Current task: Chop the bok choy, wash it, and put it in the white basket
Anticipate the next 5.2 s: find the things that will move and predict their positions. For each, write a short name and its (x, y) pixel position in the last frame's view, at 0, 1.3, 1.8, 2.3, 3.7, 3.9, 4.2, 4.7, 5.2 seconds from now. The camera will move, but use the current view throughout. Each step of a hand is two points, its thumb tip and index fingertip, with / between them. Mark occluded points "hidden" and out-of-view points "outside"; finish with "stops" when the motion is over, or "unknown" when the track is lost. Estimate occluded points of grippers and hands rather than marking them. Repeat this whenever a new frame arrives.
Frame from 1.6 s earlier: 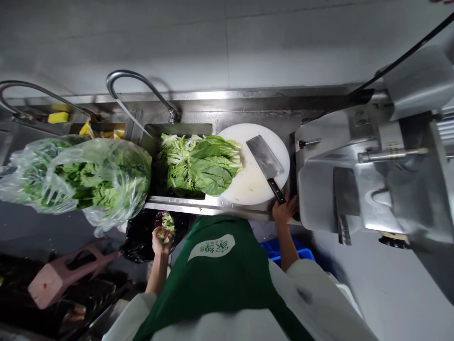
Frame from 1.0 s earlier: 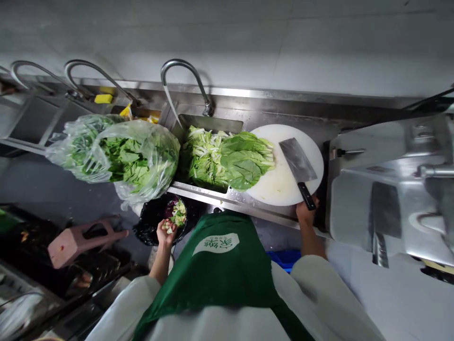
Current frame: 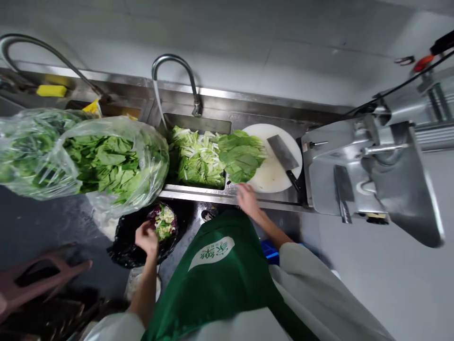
bunch of trimmed bok choy: (241, 155) (251, 151) (252, 148) (249, 155) hidden (261, 154) (263, 157) (266, 163) (263, 162)
right hand: (240, 194)/(234, 187) (269, 144)/(266, 151) (256, 177)/(260, 183) (294, 181)/(293, 172) (298, 176)/(293, 176) (300, 175)/(295, 177) (298, 178)/(295, 178) (286, 179)/(284, 178) (299, 171)/(297, 173)

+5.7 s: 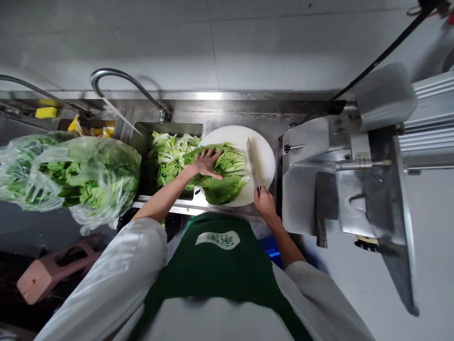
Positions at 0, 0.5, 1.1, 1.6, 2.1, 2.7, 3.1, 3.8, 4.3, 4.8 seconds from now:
cleaver with black handle: (253, 167) (247, 164) (252, 164) (248, 162) (249, 164) (248, 166) (254, 164) (251, 166) (248, 164) (223, 152)
right hand: (255, 191)/(257, 191) (252, 188)/(254, 189) (256, 188)/(258, 188) (252, 187)/(252, 188) (253, 187)/(255, 187) (254, 188)/(255, 188) (260, 186)/(261, 187) (254, 190)/(255, 190) (251, 189)/(252, 189) (231, 179)/(232, 181)

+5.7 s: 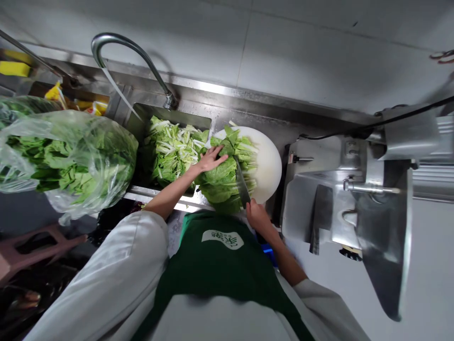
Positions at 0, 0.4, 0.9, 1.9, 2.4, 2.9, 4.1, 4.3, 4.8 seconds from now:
cleaver with black handle: (237, 170) (236, 176) (235, 176) (274, 196) (255, 179) (187, 155) (225, 167) (232, 169) (232, 169)
bunch of trimmed bok choy: (226, 171) (229, 172) (232, 164) (243, 165) (244, 182) (174, 154) hidden hidden hidden
left hand: (226, 158)/(224, 146) (233, 199)/(228, 168) (217, 175)/(219, 159) (230, 136)/(232, 130) (252, 190)/(249, 166) (176, 163)/(168, 152) (112, 186)/(96, 181) (111, 187)/(98, 182) (105, 193)/(97, 185)

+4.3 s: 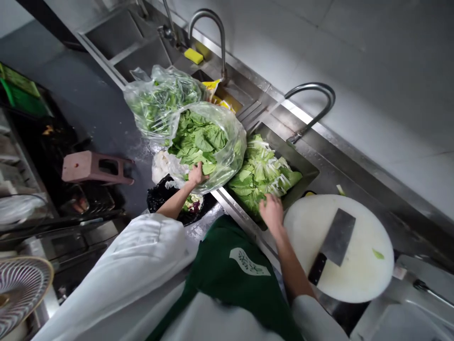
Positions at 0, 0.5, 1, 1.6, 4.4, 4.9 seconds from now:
left hand: (210, 176)/(201, 165) (205, 179)/(199, 167) (213, 179)/(212, 174) (217, 168)/(223, 165) (220, 131)/(212, 121) (219, 131)/(217, 124)
right hand: (263, 200)/(263, 196) (222, 183)/(223, 182) (222, 171)/(222, 171) (231, 169)/(231, 170) (212, 139)/(218, 140) unknown

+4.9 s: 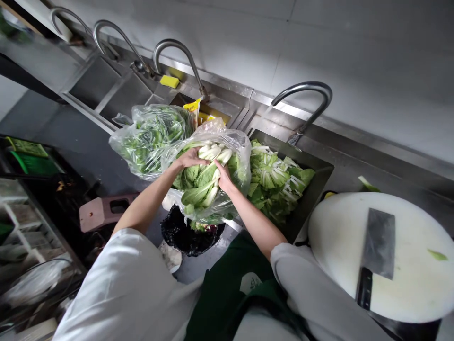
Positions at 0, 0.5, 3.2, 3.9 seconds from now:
cleaver with black handle: (377, 251) (377, 251) (377, 251) (437, 296)
bunch of whole bok choy: (204, 175) (206, 178) (370, 266) (416, 297)
left hand: (211, 163)/(209, 153) (204, 165)/(190, 150) (368, 261)/(369, 226) (421, 287)/(412, 249)

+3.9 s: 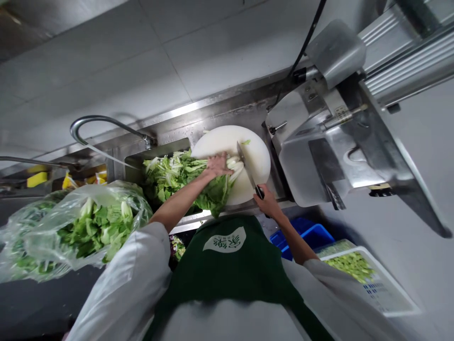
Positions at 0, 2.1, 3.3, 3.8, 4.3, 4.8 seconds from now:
left hand: (233, 172)/(222, 156) (213, 151)/(210, 147) (220, 154)/(224, 152) (204, 142)/(204, 143) (151, 269)/(150, 270) (240, 192)/(230, 166)
right hand: (255, 194)/(255, 187) (256, 187)/(254, 181) (253, 188)/(252, 183) stops

